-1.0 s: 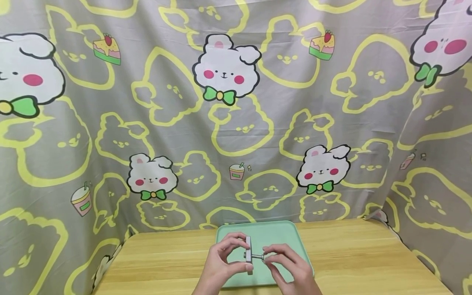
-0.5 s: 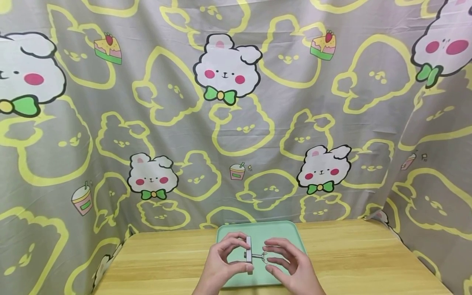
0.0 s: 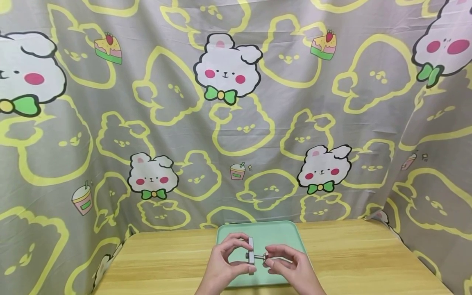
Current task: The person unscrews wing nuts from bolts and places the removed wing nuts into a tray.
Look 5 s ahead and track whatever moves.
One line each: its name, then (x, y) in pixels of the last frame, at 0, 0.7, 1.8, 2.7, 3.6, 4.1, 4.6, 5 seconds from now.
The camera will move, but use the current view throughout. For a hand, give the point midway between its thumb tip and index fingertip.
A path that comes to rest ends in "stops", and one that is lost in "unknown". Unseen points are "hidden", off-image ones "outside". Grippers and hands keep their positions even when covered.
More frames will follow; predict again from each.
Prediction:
right hand: (267, 257) (267, 261) (268, 265) (271, 252) (268, 260) (267, 263) (267, 270) (268, 269)

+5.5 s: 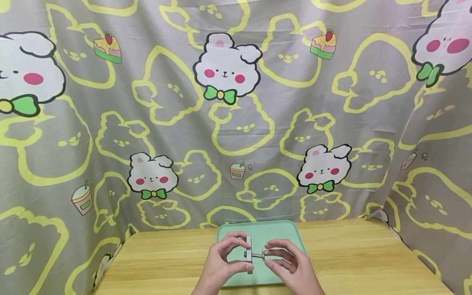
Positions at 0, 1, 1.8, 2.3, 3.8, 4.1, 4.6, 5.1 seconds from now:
right hand: (267, 254) (268, 257) (269, 258) (267, 263) (265, 266) (264, 264) (268, 253) (266, 256)

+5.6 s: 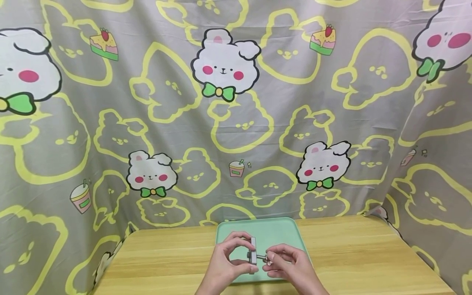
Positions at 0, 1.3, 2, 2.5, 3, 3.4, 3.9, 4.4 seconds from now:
left hand: (258, 260) (252, 255) (249, 253) (248, 252) (248, 252) (249, 253) (254, 257) (258, 261)
right hand: (267, 255) (265, 262) (266, 266) (264, 266) (263, 263) (265, 258) (267, 253) (269, 253)

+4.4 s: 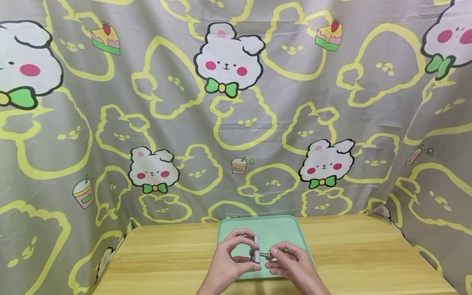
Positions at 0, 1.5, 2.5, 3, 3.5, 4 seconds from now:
gray metal plate with bolt: (257, 253) (248, 261) (245, 290) (246, 292) (251, 291) (266, 294)
silver wing nut: (270, 256) (280, 254) (261, 242) stops
left hand: (261, 259) (251, 257) (247, 285) (247, 288) (254, 288) (268, 292)
right hand: (271, 251) (277, 251) (260, 242) (259, 245) (263, 242) (283, 256)

